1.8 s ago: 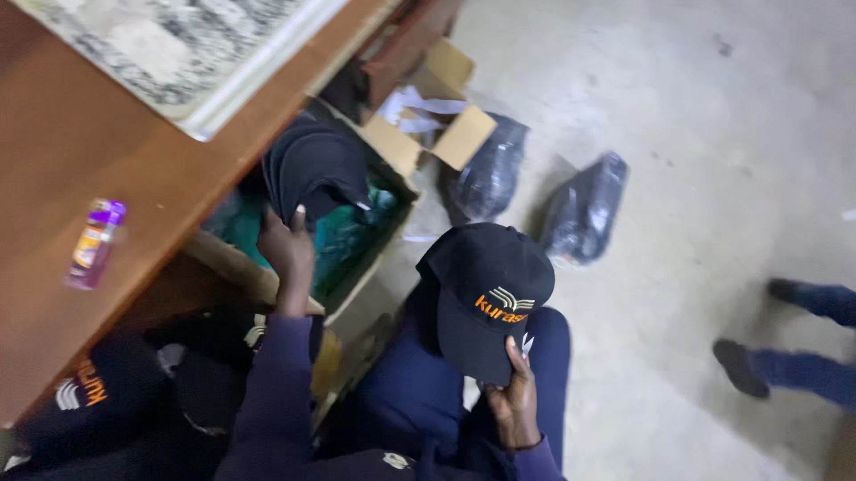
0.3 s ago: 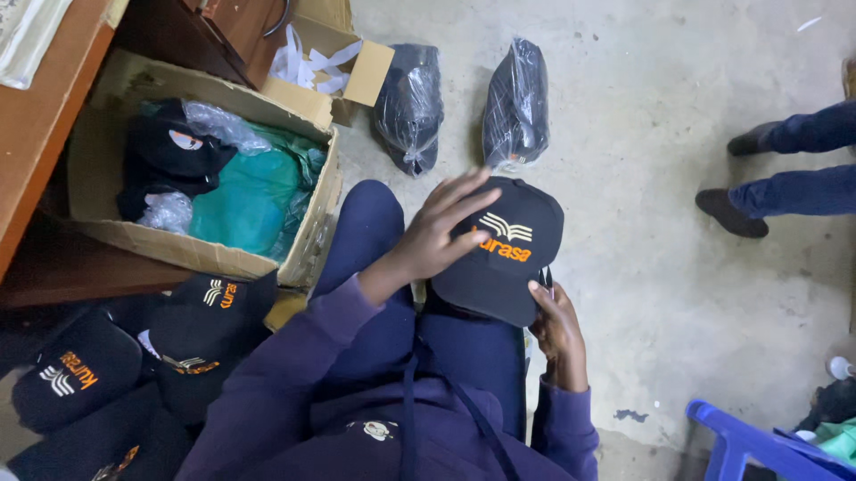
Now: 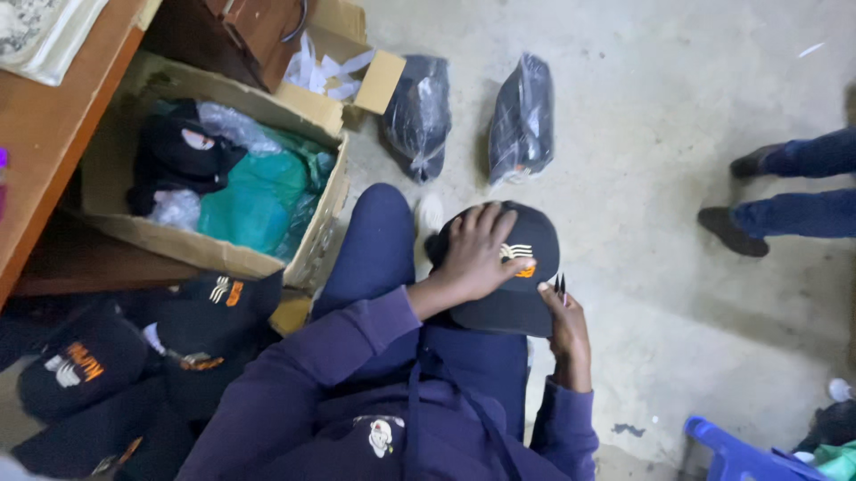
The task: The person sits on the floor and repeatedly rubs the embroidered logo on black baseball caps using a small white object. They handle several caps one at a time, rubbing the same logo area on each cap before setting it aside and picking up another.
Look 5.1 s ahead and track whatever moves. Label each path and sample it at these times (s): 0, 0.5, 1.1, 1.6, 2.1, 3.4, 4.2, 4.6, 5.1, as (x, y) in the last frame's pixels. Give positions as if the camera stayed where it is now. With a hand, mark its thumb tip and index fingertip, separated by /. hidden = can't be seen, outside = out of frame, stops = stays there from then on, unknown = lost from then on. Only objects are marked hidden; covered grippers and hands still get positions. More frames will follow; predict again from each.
black baseball cap with orange kurasa logo: (511, 265) (504, 247) (506, 237) (506, 237) (525, 243) (434, 267) (422, 275) stops
small thread snips: (560, 286) (588, 275) (525, 271) (474, 283) (543, 302) hidden (388, 282) (397, 281) (390, 277)
left hand: (532, 269)/(514, 220) (499, 226)/(513, 202) (517, 312)/(535, 288) (485, 291)/(497, 267) (541, 304)/(555, 280) (390, 261)/(397, 242) (387, 298)/(389, 281) (397, 298)/(402, 279) (387, 293)/(392, 279)
right hand: (535, 288)/(534, 293) (579, 278)/(578, 271) (530, 288)/(515, 240) (527, 341)/(504, 343) (506, 306)/(519, 314) (480, 271)/(451, 264) (481, 269)/(442, 266) (476, 273)/(435, 267) (478, 278)/(438, 268)

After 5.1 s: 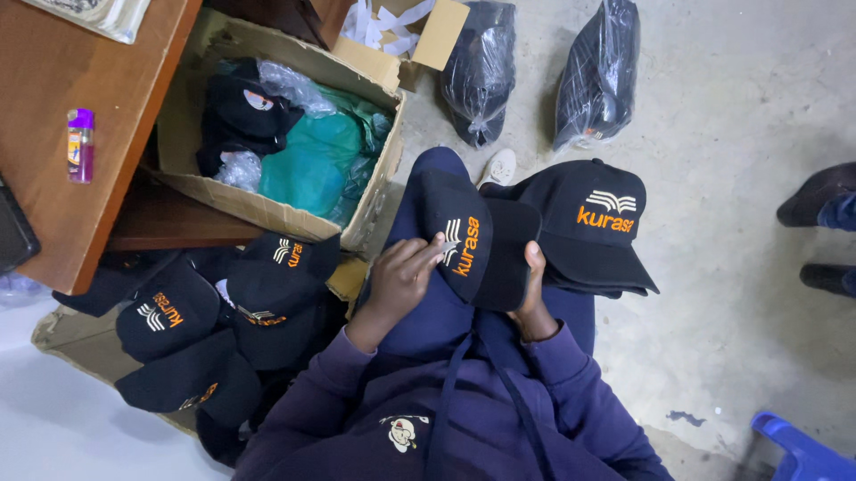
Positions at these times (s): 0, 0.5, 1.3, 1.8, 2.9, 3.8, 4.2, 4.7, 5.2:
small thread snips: (445, 247) (445, 252) (447, 252) (442, 252) (463, 267) (460, 258) (457, 277) stops
left hand: (442, 263)/(448, 249) (442, 270)/(446, 249) (444, 274)/(447, 253) (441, 268)/(446, 253) (460, 283)/(464, 268) (449, 277)/(464, 266) (450, 290)/(459, 275) (452, 288)/(461, 272) (456, 289)/(463, 279)
right hand: (538, 250)/(494, 238) (546, 248)/(503, 237) (545, 244)/(502, 235) (543, 239)/(498, 233) (521, 244)/(471, 238) (522, 246)/(472, 235) (529, 240)/(481, 235) stops

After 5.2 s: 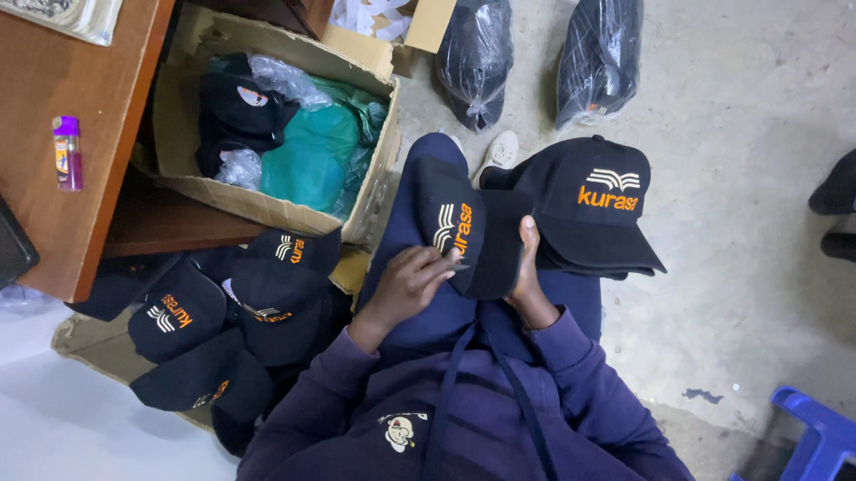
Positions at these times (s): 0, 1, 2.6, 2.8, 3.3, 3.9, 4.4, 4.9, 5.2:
black baseball cap with orange kurasa logo: (468, 230) (458, 214) (222, 324) stops
black baseball cap with orange kurasa logo: (599, 202) (599, 202) (599, 202) (594, 199) (479, 140) (490, 208) (487, 219) stops
small thread snips: (457, 267) (442, 244) hidden (594, 274) (475, 242) (481, 227) (450, 228) stops
left hand: (453, 279)/(460, 268) (446, 260)/(447, 239) (358, 252)/(354, 256) (594, 292)/(604, 253) (488, 232)/(479, 215) (477, 248)/(483, 211) (450, 242)/(452, 220) (450, 242)/(453, 232) (444, 241)/(448, 235)
right hand: (531, 224)/(482, 222) (492, 276)/(487, 227) (445, 278)/(431, 267) (505, 257)/(515, 245) (504, 245)/(494, 231) (544, 257)/(513, 231) (550, 258)/(508, 237) (548, 265)/(504, 240) (543, 269)/(506, 245)

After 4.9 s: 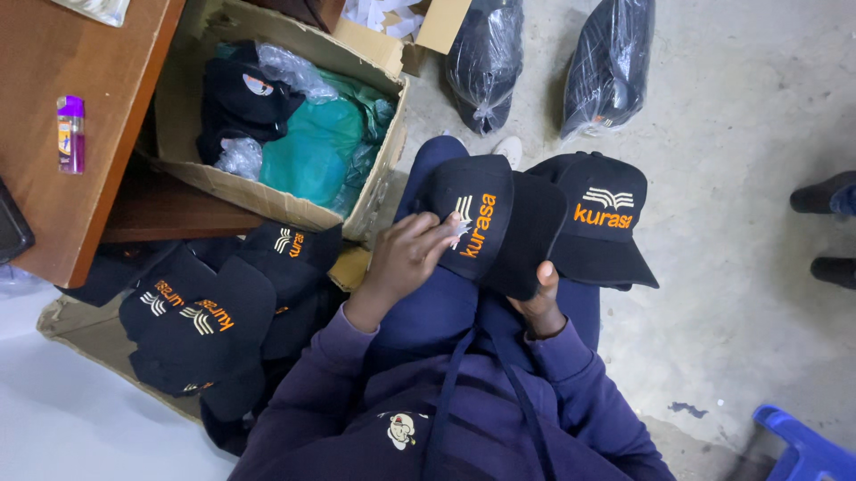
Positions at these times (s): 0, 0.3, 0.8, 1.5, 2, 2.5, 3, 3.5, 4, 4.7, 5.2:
small thread snips: (459, 228) (455, 229) (451, 229) (445, 244) (453, 240) (453, 235) (451, 235) (467, 249) (464, 250) (465, 249) (460, 241)
left hand: (456, 245)/(460, 235) (451, 243)/(455, 237) (456, 240)/(457, 231) (455, 255)/(449, 236) (457, 252)/(453, 231) (455, 247)/(457, 234) (454, 247)/(454, 232) (469, 264)/(469, 246) (464, 264)/(468, 251) (463, 263)/(466, 251) (461, 262)/(463, 246)
right hand: (552, 272)/(508, 245) (546, 276)/(510, 250) (544, 277)/(512, 250) (552, 263)/(509, 244) (557, 263)/(510, 237) (552, 263)/(510, 231) (544, 266)/(504, 235) (528, 265)/(499, 233) (532, 261)/(498, 236) (535, 260)/(493, 240) (524, 262)/(501, 233)

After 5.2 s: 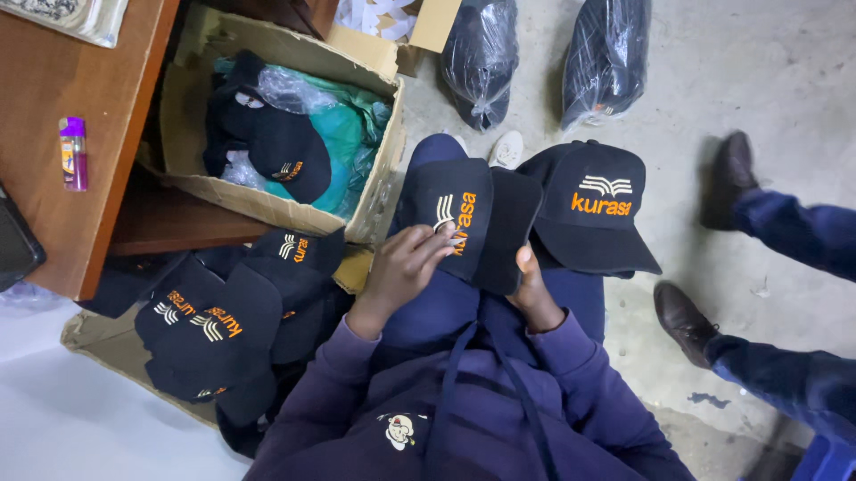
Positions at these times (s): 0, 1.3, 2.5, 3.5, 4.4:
right hand: (523, 256)/(498, 227) (537, 241)/(488, 227) (536, 239)/(489, 225) stops

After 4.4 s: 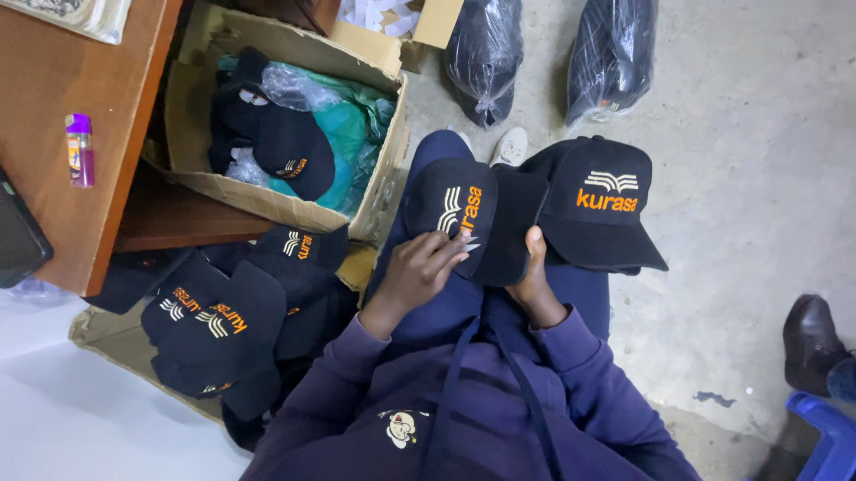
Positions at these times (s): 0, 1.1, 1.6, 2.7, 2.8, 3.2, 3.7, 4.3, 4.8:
black baseball cap with orange kurasa logo: (479, 218) (467, 199) (470, 204) (488, 189) (467, 184) (293, 222) (207, 313) stops
black baseball cap with orange kurasa logo: (603, 202) (603, 202) (603, 202) (603, 202) (603, 202) (603, 202) (603, 202) (594, 202) (484, 189)
small thread snips: (468, 244) (461, 226) (463, 229) (491, 280) (494, 285) (417, 264) (505, 271) (605, 278) (497, 269)
left hand: (467, 260)/(470, 246) (464, 241)/(461, 226) (465, 244)/(464, 229) (495, 311)/(482, 240) (494, 309)/(497, 259) (396, 262)/(394, 251) (284, 236)/(260, 251) (592, 275)/(607, 249) (498, 272)/(495, 244)
right hand: (534, 236)/(492, 217) (503, 289)/(502, 226) (509, 280)/(498, 220) (524, 275)/(506, 235) (522, 278)/(504, 251) (535, 240)/(481, 217) (468, 269)/(450, 257) (463, 259)/(466, 264) (539, 259)/(510, 228)

